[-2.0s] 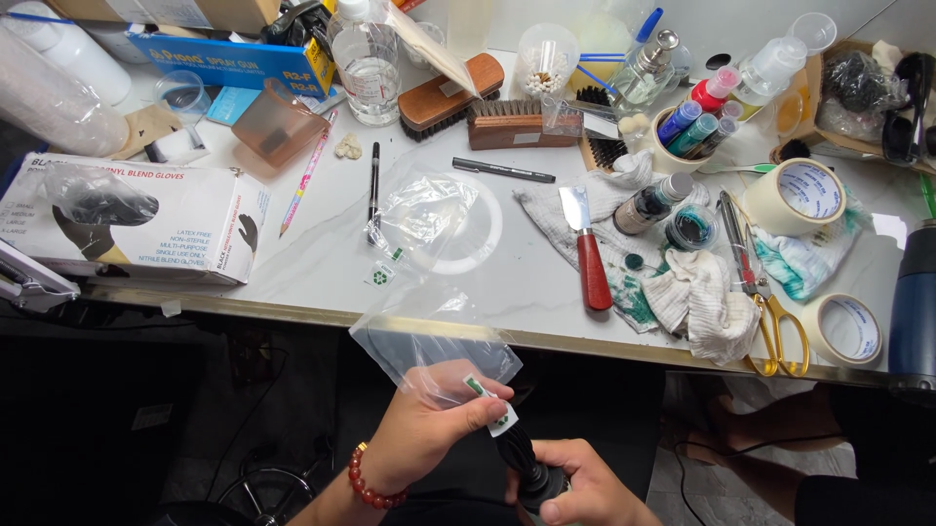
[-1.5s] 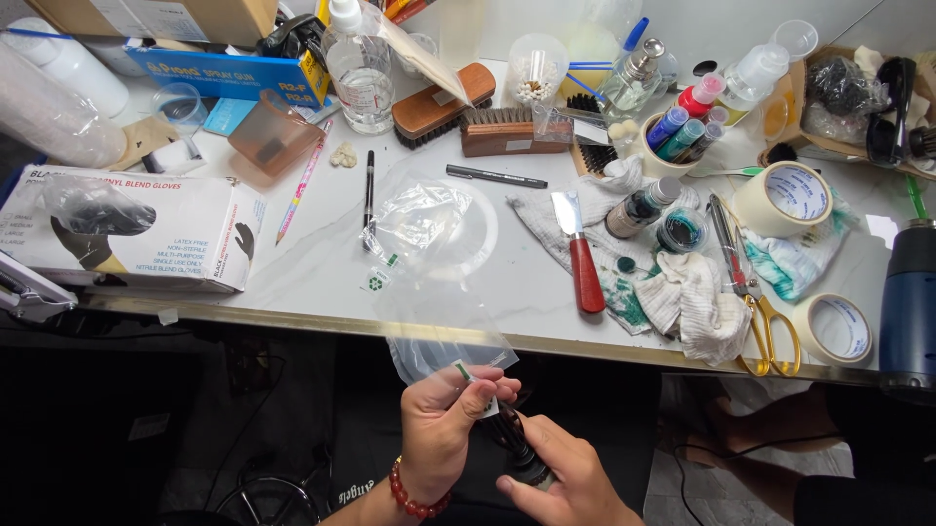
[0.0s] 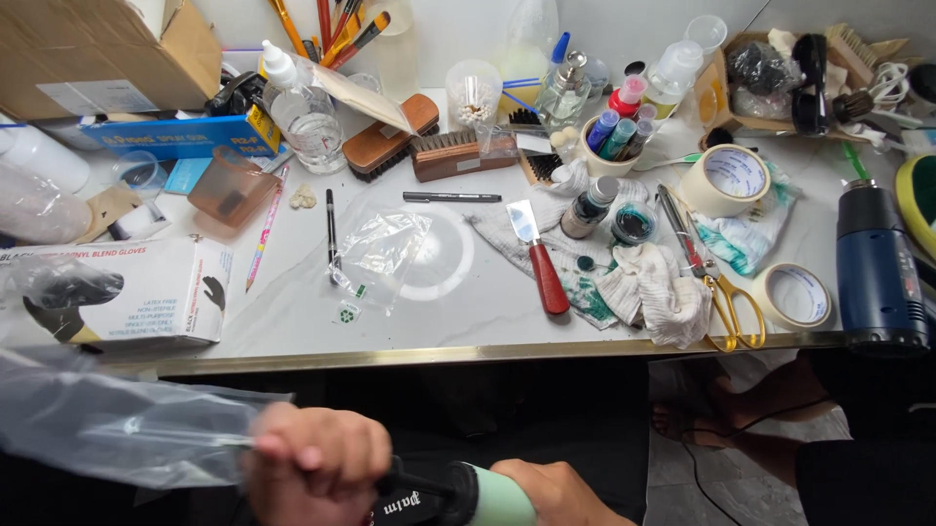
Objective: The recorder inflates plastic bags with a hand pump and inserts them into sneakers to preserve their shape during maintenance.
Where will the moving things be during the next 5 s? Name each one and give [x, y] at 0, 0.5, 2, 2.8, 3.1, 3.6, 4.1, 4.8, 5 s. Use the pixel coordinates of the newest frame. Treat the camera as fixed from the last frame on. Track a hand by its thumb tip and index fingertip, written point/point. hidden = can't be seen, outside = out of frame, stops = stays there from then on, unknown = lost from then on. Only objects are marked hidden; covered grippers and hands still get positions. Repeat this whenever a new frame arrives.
green and black hand pump: [468, 495] [477, 500] [484, 474] [492, 476] [487, 466] [492, 486] [571, 396] [551, 389] [542, 395]
clear inflatable plastic bag: [132, 427] [217, 416] [303, 364] [275, 328] [369, 334] [295, 329] [453, 342] [488, 372] [485, 376]
left hand: [251, 449]/[307, 467] [320, 431]/[361, 460] [351, 413]/[374, 426] [348, 383]/[373, 390] [410, 404]/[439, 408] [347, 376]/[370, 370] [450, 395]/[455, 397] [490, 425]/[488, 431] [486, 432]/[478, 395]
right hand: [500, 508]/[496, 481] [496, 517]/[498, 489] [502, 481]/[514, 458] [502, 497]/[509, 466] [492, 512]/[492, 457] [512, 490]/[512, 472] [545, 472]/[527, 422] [517, 467]/[500, 407] [510, 473]/[494, 413]

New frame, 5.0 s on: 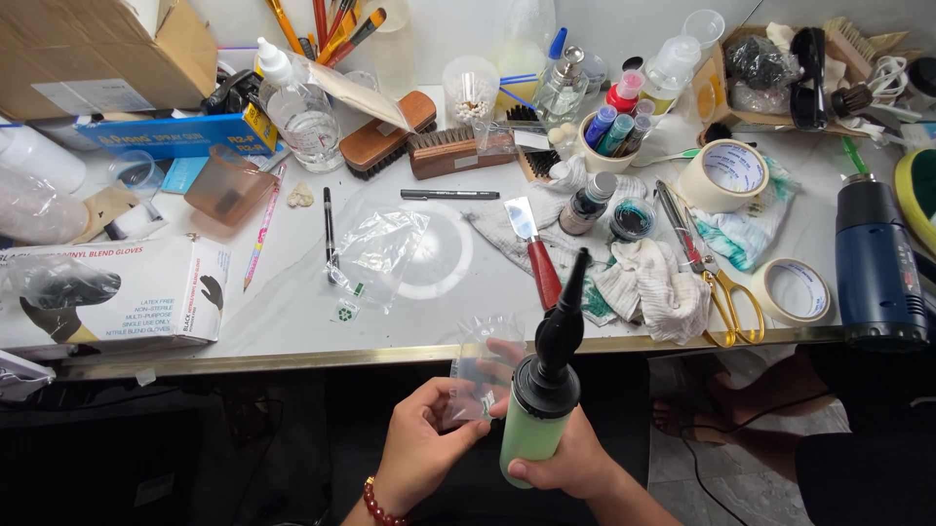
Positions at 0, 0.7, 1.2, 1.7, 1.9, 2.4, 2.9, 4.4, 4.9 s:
green and black hand pump: [544, 394] outside [924, 176] [915, 188] [915, 188] [915, 188] [890, 204] [525, 464] [506, 452]
clear inflatable plastic bag: [486, 371] [454, 349] [448, 366] [478, 339] [512, 355] [464, 311] [459, 267] stops
clear inflatable plastic bag: [380, 251] [380, 251] [380, 251] [380, 251] [380, 251] [380, 251] [380, 251] [397, 371] [460, 406]
left hand: [487, 427]/[479, 390] [469, 404]/[455, 347] [465, 413]/[450, 361] [485, 391]/[457, 331] [516, 405]/[488, 341] [468, 328]/[458, 291] [432, 279]/[389, 242] [375, 373]/[320, 332] [466, 455]/[462, 441]
right hand: [510, 469]/[494, 409] [819, 258]/[872, 224] [825, 195]/[901, 183] [786, 299]/[842, 277] [532, 377]/[542, 307] [722, 284]/[782, 249] outside/[928, 170] [511, 480]/[514, 475] [487, 455]/[472, 444]

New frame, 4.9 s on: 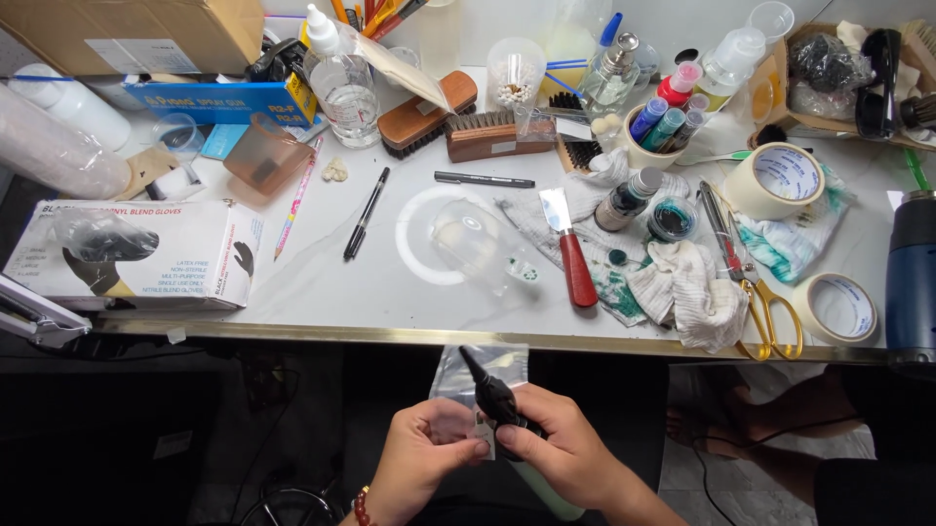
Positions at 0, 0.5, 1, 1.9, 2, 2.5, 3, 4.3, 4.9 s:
green and black hand pump: [522, 434] [528, 458] [533, 450] [521, 468] [521, 469] [525, 467] [536, 465] [503, 492] [498, 479]
clear inflatable plastic bag: [474, 386] [416, 350] [431, 344] [444, 361] [447, 358] [435, 363] [441, 369] [246, 365] [248, 385]
left hand: [477, 434]/[475, 420] [435, 364]/[436, 343] [443, 374]/[446, 346] [463, 396]/[466, 385] [466, 399]/[468, 385] [465, 400]/[472, 380] [473, 404]/[479, 402] [316, 416]/[351, 443] [341, 422]/[371, 442]
right hand: [501, 435]/[486, 424] [512, 466]/[511, 462] [515, 457]/[524, 466] [515, 459]/[499, 460] [515, 459]/[501, 462] [514, 462]/[512, 470] [516, 469]/[514, 455] [524, 525]/[510, 479] outside/[505, 476]

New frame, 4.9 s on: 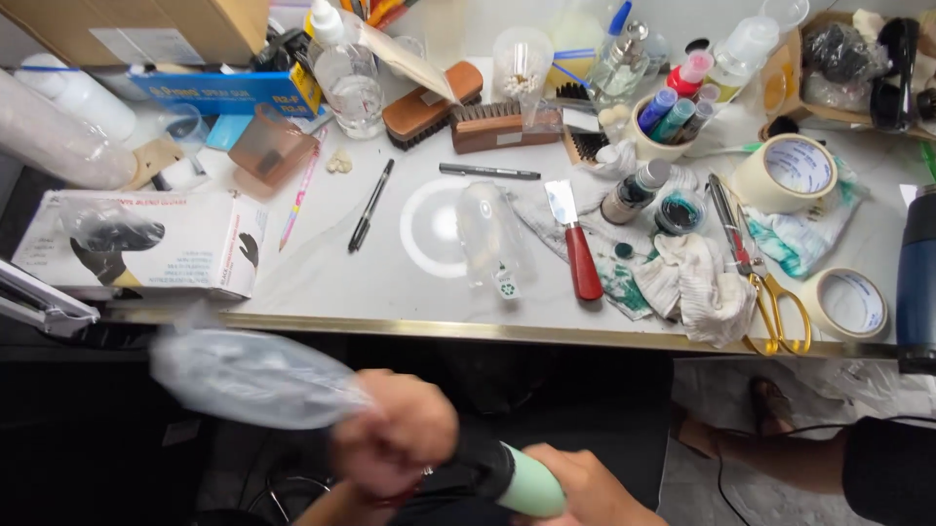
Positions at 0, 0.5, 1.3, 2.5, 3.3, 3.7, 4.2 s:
green and black hand pump: [502, 472] [509, 491] [477, 487] [484, 464] [495, 470] [706, 412] outside
clear inflatable plastic bag: [252, 376] [254, 378] [291, 400] [278, 322] [295, 288] [444, 325] [476, 301]
left hand: [343, 412]/[373, 433] [359, 438]/[371, 456] [367, 470]/[390, 467] [327, 385]/[353, 396] [343, 361]/[369, 362] [435, 376]/[452, 379] [480, 354]/[487, 352]
right hand: [514, 519]/[508, 470] [519, 498]/[520, 477] [479, 499]/[481, 466] [489, 503]/[494, 454] [500, 501]/[505, 458] [649, 441]/[653, 409] [931, 223]/outside

